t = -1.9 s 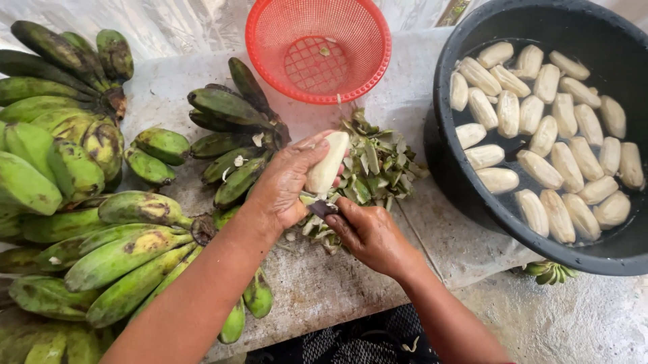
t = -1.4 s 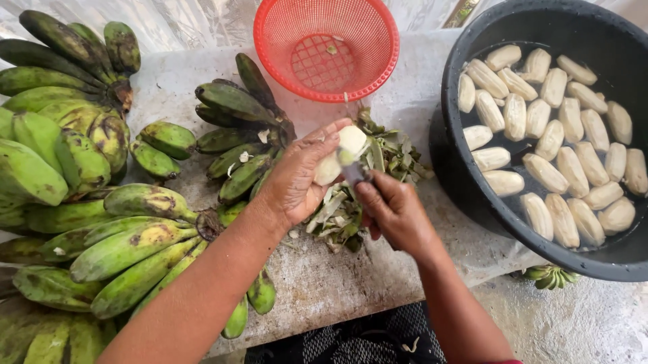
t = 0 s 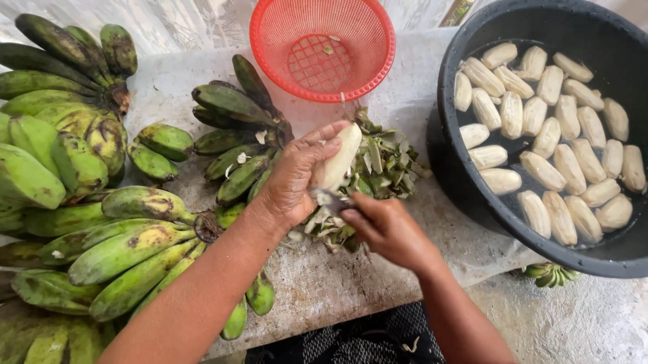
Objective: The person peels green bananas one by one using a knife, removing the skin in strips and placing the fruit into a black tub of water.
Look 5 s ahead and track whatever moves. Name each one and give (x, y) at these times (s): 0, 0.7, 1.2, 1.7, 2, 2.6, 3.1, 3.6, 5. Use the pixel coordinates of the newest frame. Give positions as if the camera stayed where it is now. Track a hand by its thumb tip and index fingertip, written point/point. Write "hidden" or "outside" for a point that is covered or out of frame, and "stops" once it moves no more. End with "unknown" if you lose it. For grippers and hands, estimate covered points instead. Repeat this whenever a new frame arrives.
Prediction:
peeled banana: (337, 158) (329, 154) (327, 153) (334, 153) (329, 159) (326, 159) (332, 160) (331, 154) (323, 153)
knife: (336, 203) (338, 187) (374, 164) (334, 194) (364, 159) (360, 163) (373, 151) (339, 190) (352, 179)
left hand: (335, 142)/(348, 124) (326, 140)/(342, 123) (321, 135)/(339, 117) (331, 141)/(344, 121) (330, 142)/(344, 121) (328, 140)/(339, 121) (329, 142)/(343, 124) (325, 138)/(339, 120) (317, 132)/(331, 112)
right hand: (344, 212)/(346, 224) (345, 200)/(360, 208) (376, 165)/(371, 179) (341, 205)/(345, 214) (367, 166)/(362, 179) (360, 173)/(355, 185) (374, 154)/(372, 173) (344, 199)/(340, 203) (354, 184)/(354, 203)

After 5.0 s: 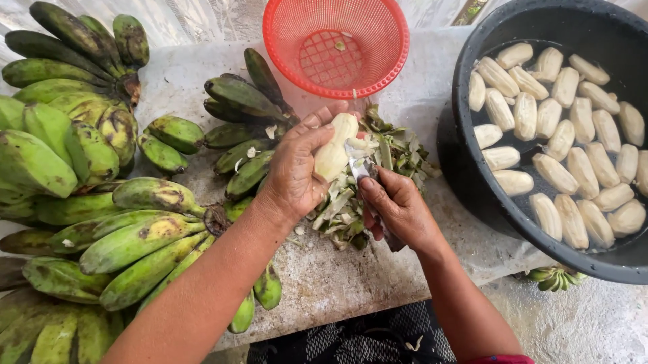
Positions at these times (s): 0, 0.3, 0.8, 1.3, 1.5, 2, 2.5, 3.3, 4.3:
peeled banana: (335, 148) (337, 145) (336, 147) (337, 144) (336, 144) (340, 149) (343, 150) (346, 159) (346, 160)
knife: (363, 174) (340, 203) (341, 193) (339, 192) (368, 161) (383, 149) (340, 201) (391, 153) (374, 173)
left hand: (330, 126)/(344, 106) (332, 123)/(345, 102) (332, 127)/(340, 102) (337, 124)/(345, 99) (334, 121)/(347, 98) (336, 119)/(360, 107) (340, 124)/(362, 109) (346, 136)/(368, 124) (349, 134)/(370, 127)
right hand: (366, 180)/(365, 198) (347, 213)/(340, 216) (340, 202)/(344, 212) (339, 201)/(346, 205) (371, 171)/(367, 183) (385, 153)/(380, 170) (342, 212)/(350, 210) (390, 160)/(384, 170) (377, 182)/(368, 190)

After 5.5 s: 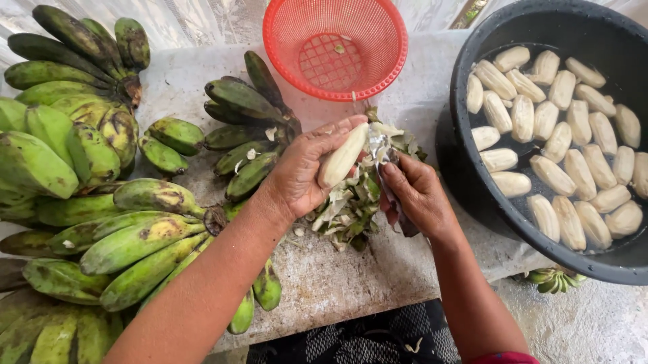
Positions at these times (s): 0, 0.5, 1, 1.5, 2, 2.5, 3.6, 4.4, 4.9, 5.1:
peeled banana: (343, 155) (336, 149) (365, 172) (343, 151) (364, 154) (355, 138) (369, 153) (378, 162) stops
knife: (386, 167) (348, 198) (388, 227) (383, 182) (393, 180) (360, 182) (425, 173) (396, 176) (402, 185) (410, 180)
left hand: (343, 132)/(362, 120) (332, 118)/(353, 112) (371, 188)/(385, 154) (342, 130)/(347, 111) (369, 160)/(373, 129) (339, 130)/(352, 128) (379, 177)/(385, 141) (364, 177)/(377, 145) (363, 177)/(383, 149) (372, 178)/(381, 148)
right hand: (386, 164)/(383, 183) (357, 206)/(351, 214) (379, 216)/(360, 193) (362, 197)/(370, 157) (368, 185)/(372, 167) (350, 192)/(385, 141) (445, 170)/(415, 134) (388, 187)/(396, 149) (398, 189)/(393, 153) (408, 190)/(394, 149)

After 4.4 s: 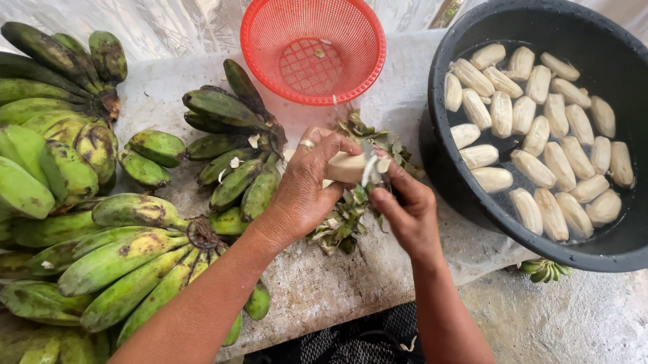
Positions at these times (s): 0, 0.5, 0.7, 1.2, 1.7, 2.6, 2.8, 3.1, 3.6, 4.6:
peeled banana: (351, 168) (350, 171) (349, 168) (344, 169) (343, 171) (469, 146) stops
knife: (378, 179) (384, 188) (390, 183) (389, 188) (389, 184) (265, 90) (209, 88) (249, 98) (409, 144) (363, 180)
dark green banana: (222, 108) (222, 108) (222, 108) (222, 108) (222, 108) (222, 108) (246, 113) (281, 120) (339, 131) (337, 148)
pair of green bananas: (151, 157) (151, 157) (151, 157) (151, 157) (151, 157) (151, 157) (147, 158) (166, 161) stops
left hand: (345, 182)/(355, 150) (344, 182)/(361, 154) (353, 183)/(359, 152) (335, 179)/(357, 153) (352, 185)/(353, 151) (157, 73)/(155, 65) (144, 84)/(154, 86) (188, 86)/(202, 93) (266, 99)/(296, 134) (331, 190)/(325, 131)
right hand: (370, 191)/(377, 152) (380, 192)/(374, 156) (388, 193)/(374, 152) (400, 192)/(372, 149) (408, 196)/(375, 154) (253, 127)/(264, 83) (219, 119)/(220, 81) (253, 125)/(261, 95) (367, 146)/(383, 132) (363, 192)/(359, 142)

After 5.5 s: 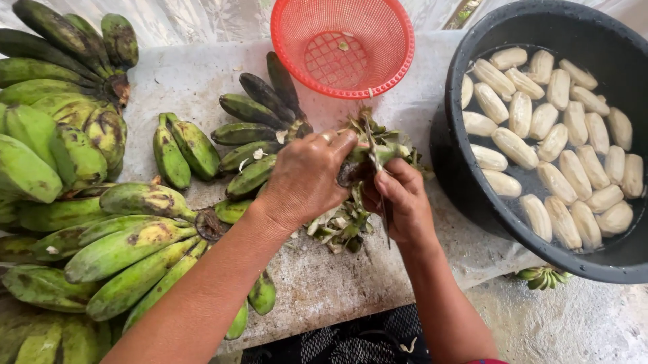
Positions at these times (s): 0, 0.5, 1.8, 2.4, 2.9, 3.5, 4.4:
knife: (378, 172) (389, 178) (359, 184) (367, 171) (406, 166) (371, 184) (346, 187)
dark green banana: (364, 157) (355, 166) (330, 130) (331, 131) (341, 138) (334, 139) (329, 144)
left hand: (348, 172)/(356, 144) (357, 196)/(360, 144) (330, 120)/(339, 126) (330, 123)/(338, 120) (332, 116)/(349, 126) (310, 102)/(332, 116) (304, 107)/(333, 112)
right hand: (383, 176)/(380, 181) (409, 165)/(379, 172) (356, 187)/(370, 139) (365, 169)/(376, 130) (430, 145)/(389, 135) (370, 200)/(370, 154) (344, 204)/(357, 157)

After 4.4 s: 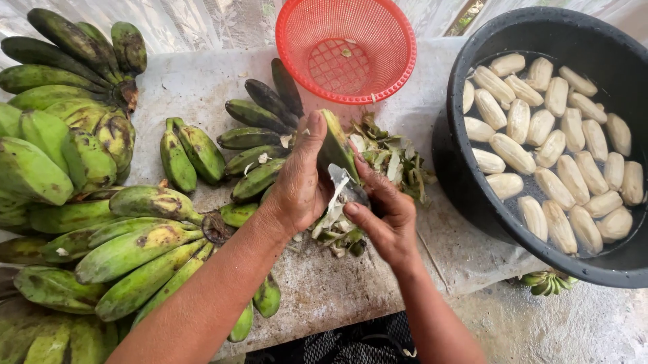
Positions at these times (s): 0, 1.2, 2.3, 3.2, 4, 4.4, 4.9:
knife: (350, 191) (353, 200) (374, 197) (414, 184) (341, 194) (353, 210) (348, 190)
dark green banana: (335, 150) (330, 148) (341, 143) (301, 132) (323, 151) (323, 154) (327, 147)
left hand: (310, 114)/(337, 118) (309, 123)/(329, 121) (348, 148)/(348, 120) (269, 98)/(317, 100) (285, 115)/(330, 126) (283, 116)/(325, 123) (295, 119)/(327, 122)
right hand: (348, 208)/(361, 163) (352, 183)/(352, 156) (386, 193)/(362, 141) (429, 165)/(404, 158) (339, 214)/(350, 163) (353, 203)/(349, 170) (350, 206)/(353, 161)

